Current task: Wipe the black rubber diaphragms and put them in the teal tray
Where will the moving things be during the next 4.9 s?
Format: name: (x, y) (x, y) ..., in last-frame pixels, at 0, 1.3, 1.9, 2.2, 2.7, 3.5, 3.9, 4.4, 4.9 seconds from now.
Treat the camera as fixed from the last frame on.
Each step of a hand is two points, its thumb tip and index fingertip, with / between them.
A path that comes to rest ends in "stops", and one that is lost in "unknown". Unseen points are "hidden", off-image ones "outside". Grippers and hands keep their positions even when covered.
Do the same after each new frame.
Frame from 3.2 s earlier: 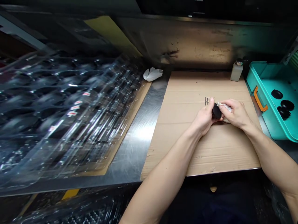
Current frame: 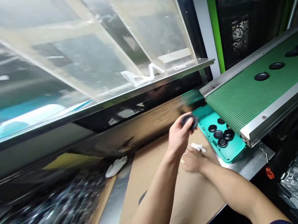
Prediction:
black rubber diaphragm: (189, 122) (174, 163) (172, 163) (172, 163) (174, 162) (176, 161) (163, 164) (167, 164) (175, 167)
small white cloth: (199, 147) (199, 147) (199, 147) (199, 147) (199, 147) (199, 147) (199, 147) (169, 157) (169, 163)
beige half-round sponge: (183, 161) (179, 149) (173, 160) (176, 162) (179, 161) (178, 148) (181, 158) (179, 166) hidden
left hand: (194, 119)/(192, 114) (167, 156)/(173, 154) (166, 156)/(173, 153) (168, 154)/(174, 153) (166, 155)/(175, 153) (168, 156)/(174, 155) (153, 163)/(160, 156) (162, 158)/(171, 156) (171, 157)/(177, 161)
right hand: (182, 163)/(182, 158) (177, 154)/(176, 145) (173, 162)/(176, 153) (172, 160)/(174, 155) (176, 159)/(178, 159) (174, 156)/(181, 150) (178, 150)/(186, 150) (173, 155)/(173, 153) (178, 160)/(180, 160)

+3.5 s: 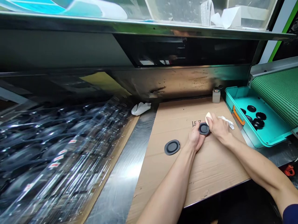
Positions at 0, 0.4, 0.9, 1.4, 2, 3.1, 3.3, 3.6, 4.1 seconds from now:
black rubber diaphragm: (204, 129) (192, 126) (199, 127) (205, 133) (206, 135) (196, 127) (197, 127) stops
small white cloth: (227, 122) (227, 122) (211, 121) (207, 126) (208, 127) (229, 124) stops
beige half-round sponge: (209, 118) (209, 128) (211, 133) hidden hidden (210, 124) (199, 128) (197, 132) (210, 122)
left hand: (198, 121)/(205, 122) (183, 121)/(192, 118) (195, 120)/(204, 122) (204, 123)/(209, 128) (207, 126)/(211, 130) (192, 121)/(200, 122) (193, 121)/(200, 119) (195, 122)/(200, 119) (198, 121)/(195, 117)
right hand: (205, 124)/(209, 121) (211, 120)/(214, 124) (210, 121)/(207, 120) (209, 128)/(209, 129) (209, 129)/(210, 130) (209, 128)/(208, 122) (200, 132)/(199, 127) (199, 135)/(196, 129) (208, 126)/(209, 125)

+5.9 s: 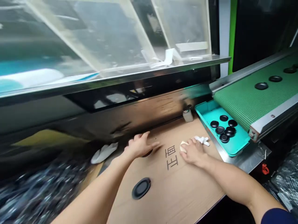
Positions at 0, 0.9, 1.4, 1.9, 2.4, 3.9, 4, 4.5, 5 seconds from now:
black rubber diaphragm: (261, 86) (219, 100) (175, 151) (176, 150) (174, 150) (171, 151) (170, 152) (178, 158) (179, 158)
small white cloth: (202, 141) (202, 141) (202, 141) (202, 141) (202, 141) (194, 135) (189, 136) (178, 152) (177, 151)
beige half-round sponge: (183, 147) (169, 151) (157, 154) (152, 154) (150, 167) (153, 171) stops
left hand: (161, 139)/(152, 130) (222, 97)/(218, 96) (169, 148)/(174, 144) (170, 147)/(175, 144) (168, 146)/(174, 142) (164, 148)/(169, 144) (164, 147)/(172, 146) (174, 146)/(184, 151) (177, 146)/(186, 152)

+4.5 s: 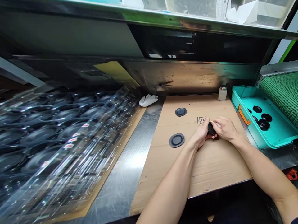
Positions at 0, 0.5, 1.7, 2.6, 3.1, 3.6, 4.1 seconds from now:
black rubber diaphragm: (211, 129) (212, 129) hidden (201, 123) (203, 123) (204, 122) (211, 122)
small white cloth: (216, 124) (214, 122) hidden hidden (237, 124) stops
beige half-round sponge: (223, 126) (223, 126) (223, 126) (217, 125) (206, 122) (218, 120) hidden
left hand: (210, 117)/(217, 125) (212, 118)/(218, 127) (205, 116)/(213, 115) (194, 116)/(201, 115) (200, 117)/(207, 116) (198, 117)/(205, 114) (221, 126)/(207, 107)
right hand: (214, 123)/(213, 126) (214, 125)/(215, 127) (209, 123)/(208, 124) (220, 120)/(220, 118) (206, 129)/(204, 123) (215, 123)/(215, 121) (218, 124)/(215, 120)

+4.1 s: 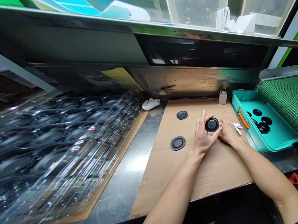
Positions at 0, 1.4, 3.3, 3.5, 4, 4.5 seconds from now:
black rubber diaphragm: (212, 125) (172, 140) (170, 151) stops
black rubber diaphragm: hidden hidden (254, 99) (205, 121) (208, 122) (202, 122)
beige half-round sponge: hidden (216, 123) hidden (213, 121) (211, 121) (204, 121)
left hand: (221, 130)/(207, 111) (181, 146)/(180, 125) (261, 95)/(255, 99) (209, 116)/(208, 118) (205, 119)/(209, 119) (200, 118)/(209, 116)
right hand: (218, 127)/(216, 123) (216, 127)/(215, 122) (213, 131)/(212, 129) (215, 127)/(213, 121) (210, 127)/(210, 119) (203, 127)/(203, 120)

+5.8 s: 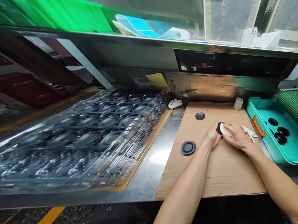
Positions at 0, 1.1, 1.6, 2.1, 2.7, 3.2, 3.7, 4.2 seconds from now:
black rubber diaphragm: (220, 128) (223, 131) (213, 126) (225, 134) (223, 134) (225, 136) stops
small white cloth: (249, 133) (249, 133) (239, 130) (228, 127) (231, 130) hidden hidden hidden
beige half-round sponge: (225, 130) (228, 124) (235, 145) stops
left hand: (216, 122)/(223, 122) (220, 123)/(226, 126) (208, 119)/(216, 119) (224, 122)/(230, 131) (222, 125)/(228, 131) (225, 127)/(230, 136) (224, 128)/(229, 137) (223, 128)/(230, 134)
right hand: (224, 135)/(221, 129) (226, 131)/(224, 124) (236, 124)/(236, 124) (227, 126)/(224, 128) (228, 129)/(227, 130) (228, 131)/(228, 131) stops

